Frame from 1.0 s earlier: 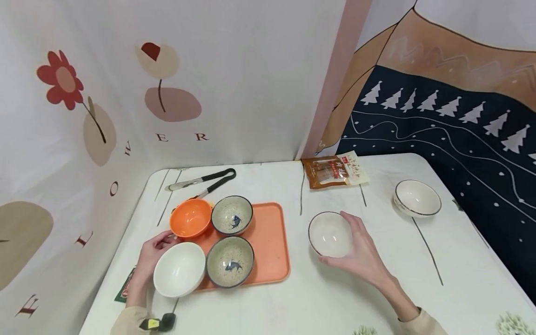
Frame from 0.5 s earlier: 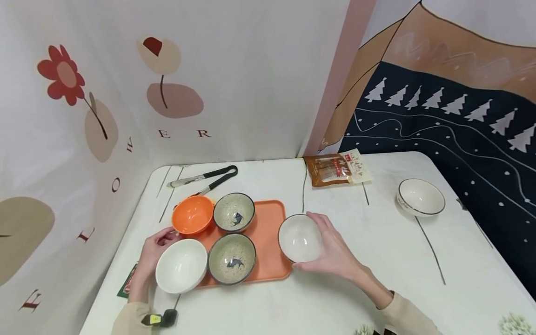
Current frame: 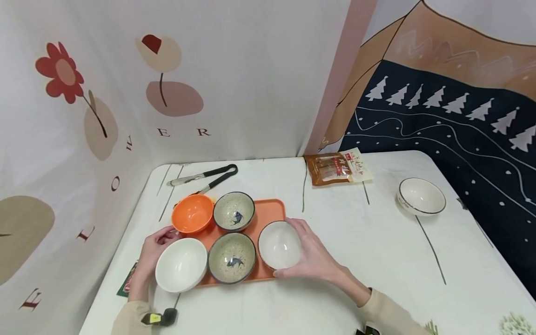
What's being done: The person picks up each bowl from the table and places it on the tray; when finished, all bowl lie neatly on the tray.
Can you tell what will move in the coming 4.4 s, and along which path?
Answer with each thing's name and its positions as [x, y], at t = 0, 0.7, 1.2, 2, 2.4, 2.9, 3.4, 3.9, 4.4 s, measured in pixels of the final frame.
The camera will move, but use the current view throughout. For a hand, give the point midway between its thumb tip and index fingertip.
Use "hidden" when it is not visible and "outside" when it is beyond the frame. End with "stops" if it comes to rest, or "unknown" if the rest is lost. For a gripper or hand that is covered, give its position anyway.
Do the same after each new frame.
right hand: [272, 245] [269, 244] [266, 242] [271, 241] [274, 242] [304, 218] [354, 190] [396, 176] [424, 189]

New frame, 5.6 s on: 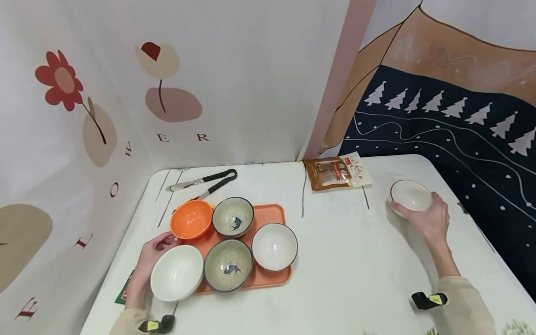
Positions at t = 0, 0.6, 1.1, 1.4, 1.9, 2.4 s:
white bowl with dark rim: [411, 197] [352, 187] [310, 190] [293, 195] [273, 202] [271, 203]
right hand: [409, 198] [349, 186] [305, 188] [288, 192] [268, 199] [266, 201]

